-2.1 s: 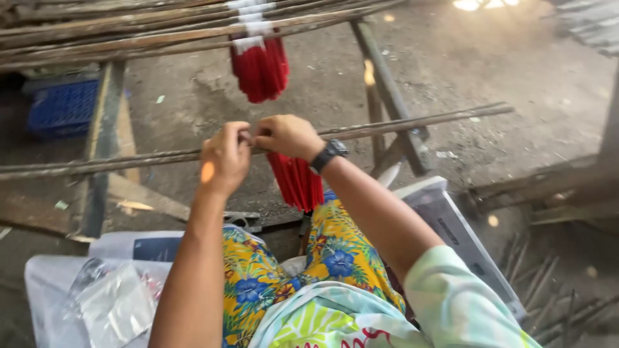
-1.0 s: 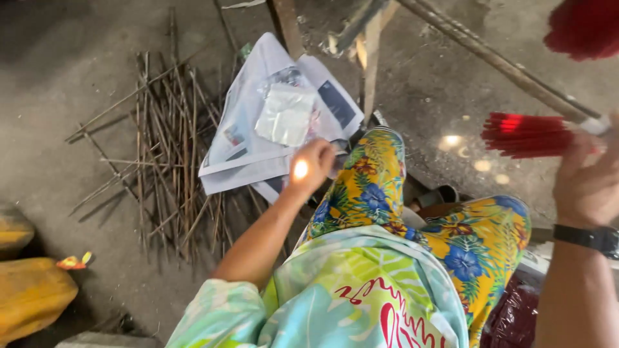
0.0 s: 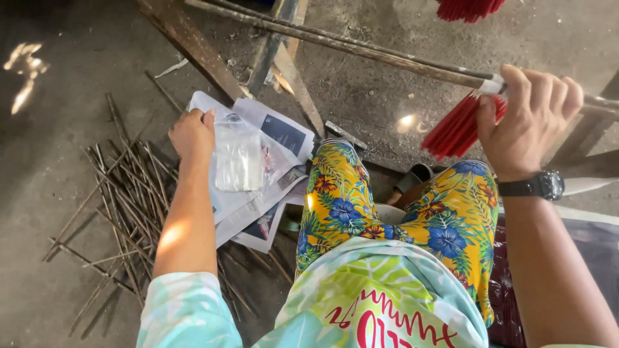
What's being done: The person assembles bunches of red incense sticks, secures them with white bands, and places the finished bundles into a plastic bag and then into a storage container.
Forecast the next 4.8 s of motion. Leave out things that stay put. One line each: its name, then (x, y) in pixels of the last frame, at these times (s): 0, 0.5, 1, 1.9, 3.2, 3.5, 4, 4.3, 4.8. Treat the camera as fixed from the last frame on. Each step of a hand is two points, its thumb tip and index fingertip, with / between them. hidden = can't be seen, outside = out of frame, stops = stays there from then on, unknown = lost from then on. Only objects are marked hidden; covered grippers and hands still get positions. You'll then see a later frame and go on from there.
thick wooden rod: (435, 71) (439, 76) (446, 77) (482, 78) stops
thin wooden rod: (435, 64) (440, 67) (447, 69) (506, 56) stops
large bunch of red sticks: (462, 126) (461, 114) (473, 122) (490, 110) (490, 110) (490, 110) (490, 110) (490, 110) (480, 128)
clear plastic bag: hidden (196, 97) (160, 93) (422, 194) (446, 153) (440, 194) (482, 191) (445, 198) (437, 196)
left hand: (210, 112)/(204, 127) (199, 92)/(197, 94) (136, 84)/(140, 86) (404, 193)/(400, 193) (471, 219)/(451, 203) (444, 174)/(433, 180) (477, 79)/(466, 86) (476, 46)/(464, 59) (525, 93)/(529, 77)
right hand: (491, 94)/(506, 74) (495, 94)/(508, 74) (492, 99)/(505, 74) (443, 189)/(433, 195) (452, 197)/(449, 204) (450, 197)/(456, 205) (503, 196)/(504, 192) (459, 201)/(458, 199) (454, 200)/(455, 199)

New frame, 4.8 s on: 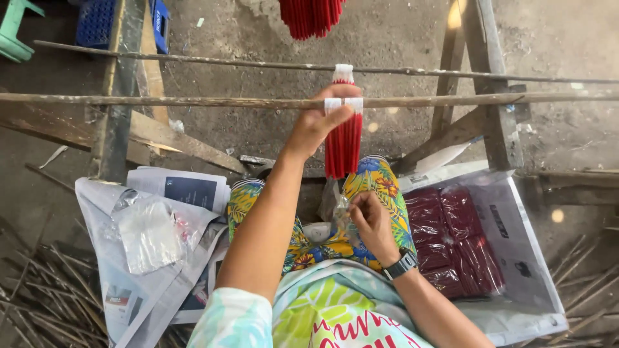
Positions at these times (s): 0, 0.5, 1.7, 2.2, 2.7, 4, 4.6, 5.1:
large bunch of red sticks: (342, 140) (319, 163) (308, 159) (299, 153) (300, 149) (299, 134) (304, 151) (302, 144)
clear plastic bag: (338, 208) (348, 196) (328, 218) (322, 212) (321, 201) (332, 174) (331, 191) (329, 187)
left hand: (352, 108)/(354, 90) (337, 184)/(335, 188) (323, 155)/(317, 146) (319, 157)/(308, 146) (296, 177)/(308, 176) (313, 130)/(309, 122) (311, 137)/(309, 132) (316, 132)/(310, 129)
right hand: (353, 206)/(353, 204) (365, 185)/(367, 187) (335, 191)/(330, 193) (335, 191)/(334, 195) (330, 172)/(327, 175) (339, 154)/(339, 155) (329, 163)/(327, 162) (336, 180)/(335, 179)

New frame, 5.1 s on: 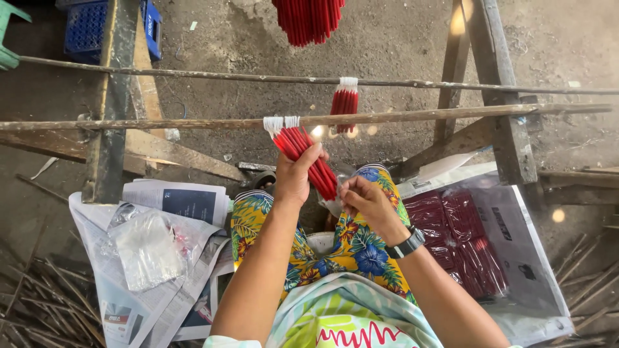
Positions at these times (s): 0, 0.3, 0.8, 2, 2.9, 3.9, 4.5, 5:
large bunch of red sticks: (306, 158) (306, 158) (308, 158) (302, 140) (306, 140) (298, 147) (310, 150) (307, 156)
clear plastic bag: (335, 201) (333, 204) (340, 208) (309, 171) (304, 169) (297, 176) (321, 180) (328, 190)
left hand: (321, 147)/(315, 144) (323, 145)/(317, 145) (301, 172)/(316, 168) (283, 158)/(280, 150) (282, 160)/(279, 153) (285, 149)/(286, 150) (310, 152)/(320, 150) (316, 160)/(328, 146)
right hand: (342, 194)/(340, 192) (335, 196)/(335, 194) (340, 179)/(340, 178) (312, 142)/(312, 146) (318, 156)/(320, 151) (318, 168)/(313, 143) (334, 154)/(328, 154) (334, 155)/(331, 159)

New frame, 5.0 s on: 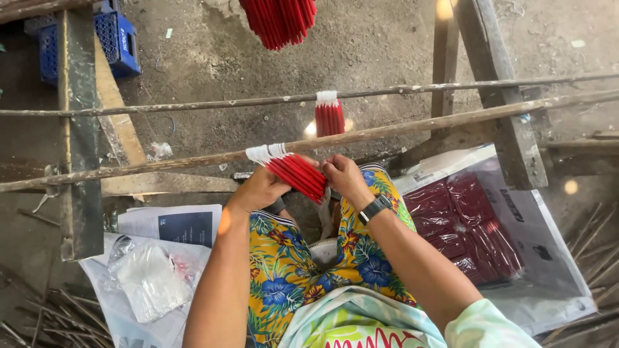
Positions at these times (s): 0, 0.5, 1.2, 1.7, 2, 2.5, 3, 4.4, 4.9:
thin wooden rod: (305, 98) (305, 98) (305, 98) (305, 98) (274, 108) (237, 154) (229, 169) stops
large bunch of red sticks: (295, 174) (285, 166) (284, 163) (303, 178) (318, 165) (312, 161) (316, 157) (327, 155) (317, 163)
small bunch of red sticks: (329, 118) (329, 118) (329, 118) (332, 128) (289, 137) (275, 193) (270, 167) (289, 160) (295, 161)
clear plastic bag: (322, 208) (310, 195) (295, 203) (311, 206) (330, 194) (318, 195) (316, 199) (320, 196) (311, 200)
left hand: (304, 182)/(314, 167) (284, 186)/(280, 169) (281, 186)/(286, 180) (351, 121)/(350, 110) (315, 128)/(306, 128) (292, 196)/(292, 178) (280, 154)/(273, 150) (310, 156)/(304, 154) (291, 177)/(265, 151)
right hand: (325, 166)/(323, 170) (307, 165)/(304, 167) (296, 198)/(292, 184) (321, 215)/(321, 209) (338, 209)/(343, 201) (332, 209)/(334, 204) (326, 217)/(324, 206) (331, 197)/(330, 193) (322, 185)/(322, 194)

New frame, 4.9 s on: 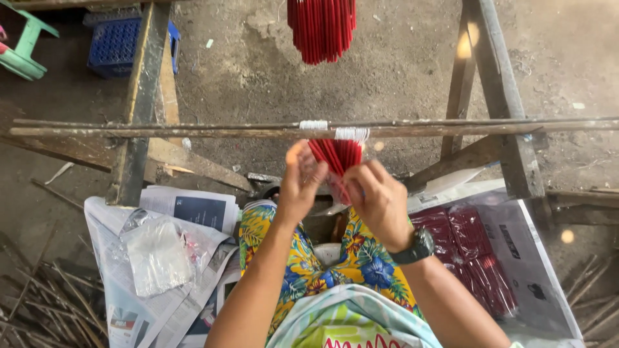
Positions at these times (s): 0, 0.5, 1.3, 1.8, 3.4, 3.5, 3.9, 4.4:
thick wooden rod: (324, 133) (332, 131) outside outside hidden outside outside hidden
thin wooden rod: (319, 125) (333, 123) outside outside hidden outside hidden hidden
large bunch of red sticks: (348, 157) (351, 151) outside outside (364, 336) (357, 337) (327, 346) (341, 325)
clear plastic bag: (339, 189) (337, 173) outside outside (362, 339) (355, 339) outside (345, 326)
left hand: (321, 168)/(301, 143) (290, 136)/(292, 113) (304, 337)/(301, 338) outside/(276, 345) unknown
right hand: (350, 176)/(349, 185) (352, 169)/(350, 168) outside (358, 345)/(363, 344) (395, 316)/(400, 313) (381, 317)/(389, 314) (319, 331)/(329, 319) (384, 327)/(370, 288)

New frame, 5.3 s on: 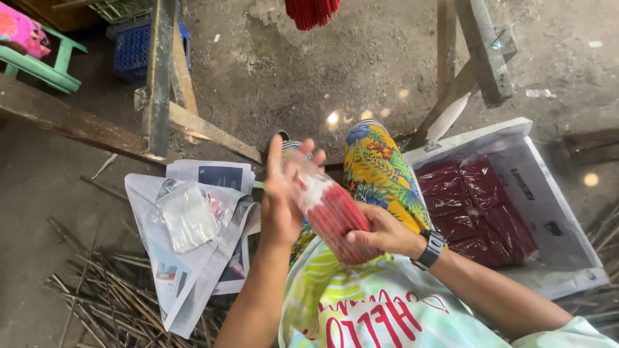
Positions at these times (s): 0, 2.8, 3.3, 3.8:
pair of wooden rods: hidden outside outside (244, 1)
bunch of red sticks: hidden outside outside (316, 2)
left hand: (273, 186)/(283, 138) outside outside (299, 8)/outside
right hand: (342, 244)/(339, 230) (435, 222)/(434, 220) unknown

